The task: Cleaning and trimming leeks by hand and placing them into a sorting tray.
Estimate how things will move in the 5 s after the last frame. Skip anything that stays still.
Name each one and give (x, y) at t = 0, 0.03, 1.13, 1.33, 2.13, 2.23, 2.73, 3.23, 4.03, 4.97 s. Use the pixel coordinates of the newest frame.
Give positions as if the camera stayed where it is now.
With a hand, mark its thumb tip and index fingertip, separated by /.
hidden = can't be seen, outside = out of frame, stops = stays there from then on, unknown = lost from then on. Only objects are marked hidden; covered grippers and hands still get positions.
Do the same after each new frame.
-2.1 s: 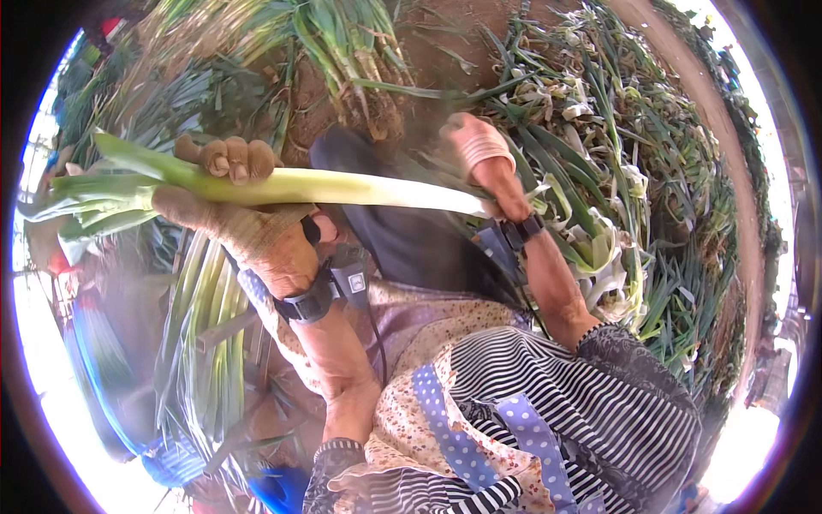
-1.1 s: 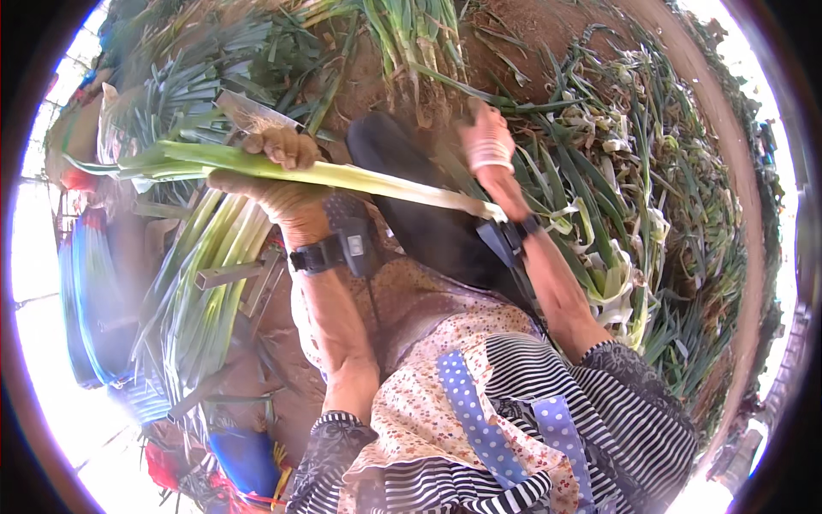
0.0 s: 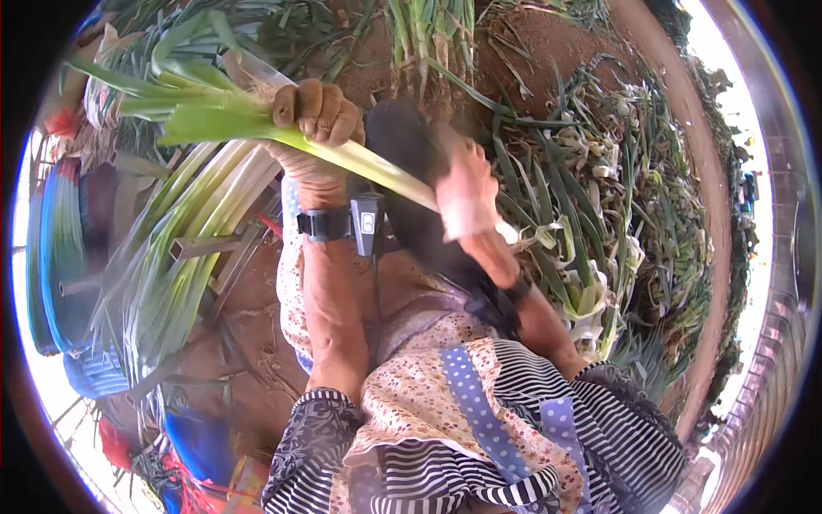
leek with long white stalk: (308, 139) (305, 140) (301, 140) (296, 139) (307, 151) (310, 146) (324, 138) (325, 141) (337, 145) (419, 84)
left hand: (242, 129)/(283, 117) (246, 128)/(281, 118) (271, 96)/(291, 97) (266, 92)/(280, 97) (255, 105)/(262, 109) (262, 101)/(268, 104) (266, 85)/(282, 91) (234, 102)/(269, 92) (267, 90)/(276, 104) (384, 69)/(392, 58)
right hand: (441, 172)/(454, 131) (440, 164)/(450, 125) (418, 150)/(420, 117) (459, 106)/(469, 90) (514, 198)/(516, 194) (538, 207)/(542, 203) (472, 223)/(476, 195) (546, 245)/(552, 244) (532, 231)/(534, 226) (511, 244)/(532, 226)

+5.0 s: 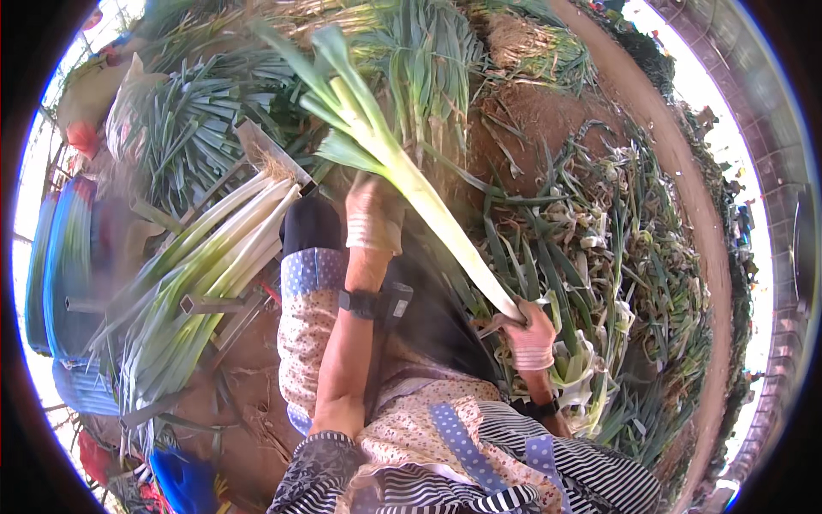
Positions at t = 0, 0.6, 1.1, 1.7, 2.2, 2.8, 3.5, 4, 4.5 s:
leek with long white stalk: (408, 177) (446, 182) (507, 129) (445, 157) (432, 159) (439, 162) (435, 162) (432, 166) (430, 174)
left hand: (378, 165)/(385, 153) (437, 180)/(443, 173) (488, 269)/(495, 257) (432, 115)/(464, 111) (441, 134)/(439, 140) (446, 135)/(447, 139) (444, 138)/(437, 141) (436, 134)/(431, 142) (402, 116)/(416, 132)
right hand: (494, 320)/(514, 302) (517, 326)/(537, 314) (519, 313)/(534, 301) (494, 305)/(504, 285) (467, 221)/(479, 184) (464, 221)/(472, 185) (469, 217)/(474, 186) (473, 243)/(468, 221) (538, 344)/(542, 332)

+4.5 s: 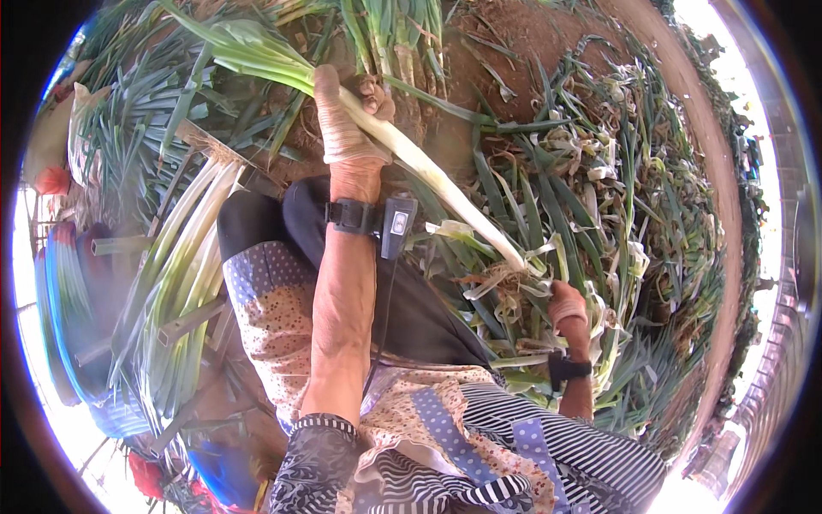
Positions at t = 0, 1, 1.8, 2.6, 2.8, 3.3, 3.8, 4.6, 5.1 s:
leek with long white stalk: (379, 131) (377, 128) (380, 141) (360, 128) (349, 118) (354, 111) (368, 132) (404, 157) (387, 139)
left hand: (324, 66)/(353, 80) (307, 67)/(361, 66) (294, 77)/(347, 57) (280, 74)/(341, 69) (267, 91)/(336, 81) (278, 94)/(354, 75) (288, 87)/(365, 74) (330, 72)/(399, 79) (292, 67)/(353, 66)
right hand: (541, 302)/(546, 286) (473, 197)/(477, 176) (536, 328)/(537, 317) (496, 242)/(519, 214) (465, 190)/(506, 161) (455, 160)/(456, 143) (508, 205)/(509, 196) (501, 295)/(502, 290) (483, 272)/(495, 239)

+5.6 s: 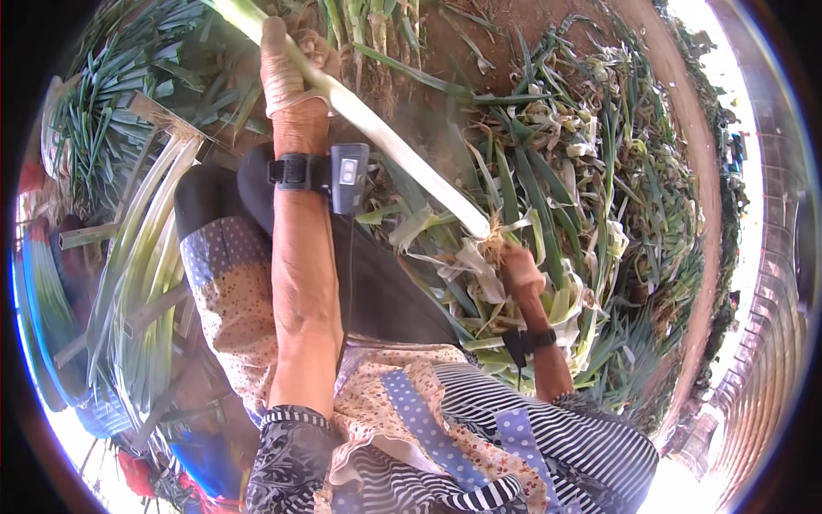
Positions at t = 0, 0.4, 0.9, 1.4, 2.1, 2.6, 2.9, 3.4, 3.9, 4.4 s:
leek with long white stalk: (340, 99) (348, 91) (381, 77) (343, 73) (343, 82) (113, 69) (79, 273) (144, 247) hidden hidden
left hand: (282, 19)/(306, 20) (270, 24)/(314, 9) (373, 33)/(378, 56) (309, 53)/(355, 48) (312, 31)/(333, 41) (92, 71)/(112, 60) (63, 279)/(71, 268) (119, 258)/(132, 256) unknown
right hand: (503, 250)/(500, 243) (488, 227)/(504, 193) (449, 260)/(471, 254) (489, 280)/(486, 252) (531, 290)/(531, 283) (540, 261)/(546, 254) (517, 275)/(522, 266) (505, 292)/(511, 287) (475, 260)/(487, 261) (399, 145)/(404, 143)

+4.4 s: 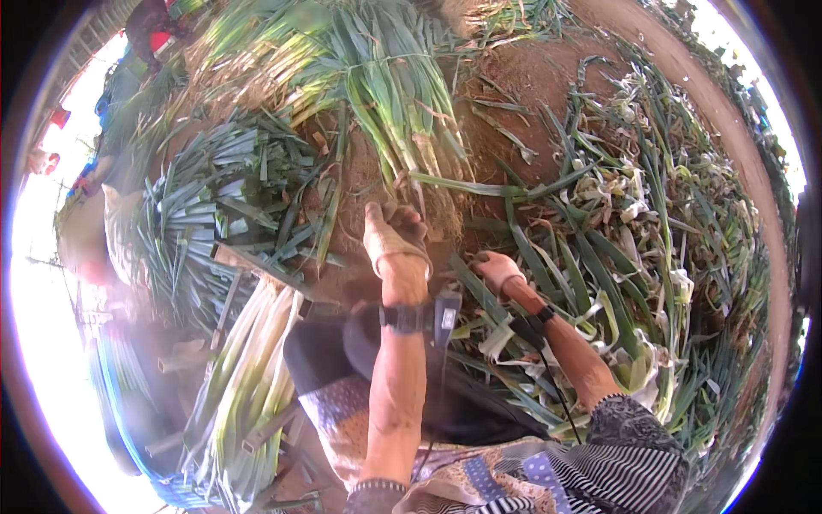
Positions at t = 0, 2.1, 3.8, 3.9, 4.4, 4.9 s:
thick leek with broad green leaves: hidden (437, 229) (418, 213) (431, 205) (431, 220) (423, 201)
left hand: (370, 195)/(389, 206) (351, 156)/(377, 130) (334, 154)/(391, 156) (336, 149)/(398, 152) (299, 173)/(370, 165) (326, 153)/(377, 149)
right hand: (473, 264)/(477, 259) (580, 263)/(574, 279) (627, 413)/(633, 405) (618, 352)/(627, 336) (578, 327)/(586, 324) (602, 329)/(618, 309)

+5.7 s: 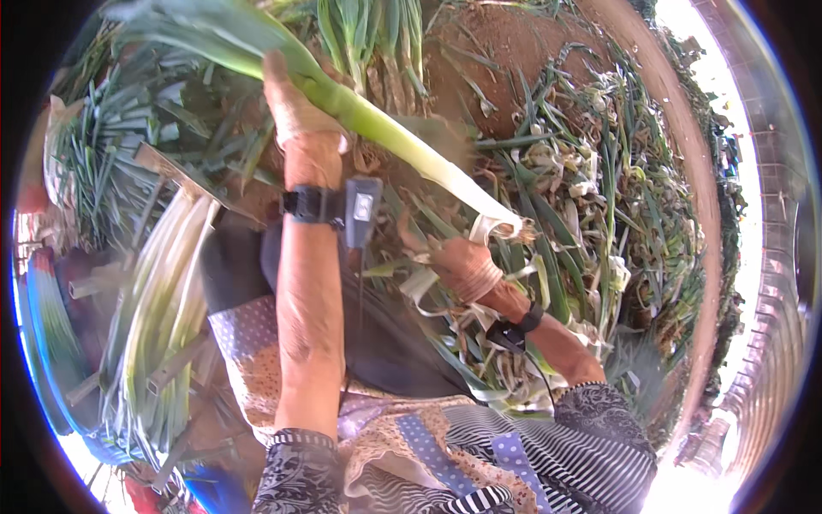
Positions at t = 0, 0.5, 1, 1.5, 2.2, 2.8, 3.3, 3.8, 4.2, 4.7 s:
thick leek with broad green leaves: (347, 109) (427, 171) (376, 136) (342, 126) (342, 130) (374, 146) (363, 111) (385, 93) (393, 100) (416, 117)
left hand: (270, 52)/(303, 52) (375, 48)/(412, 85) (252, 56)/(344, 75) (261, 63)/(329, 79) (271, 60)/(311, 79) (319, 57)/(327, 79) (270, 60)/(357, 65) (345, 43)/(383, 47) (376, 31)/(417, 45) (371, 40)/(427, 55)
right hand: (436, 267)/(439, 262) (481, 332)/(486, 331) (531, 321)/(539, 314) (434, 243)/(455, 188) (476, 311)/(468, 293) (475, 264)/(495, 230) (439, 182)/(467, 150) (398, 134)/(421, 96) (471, 236)/(490, 218) (432, 158)/(450, 145)

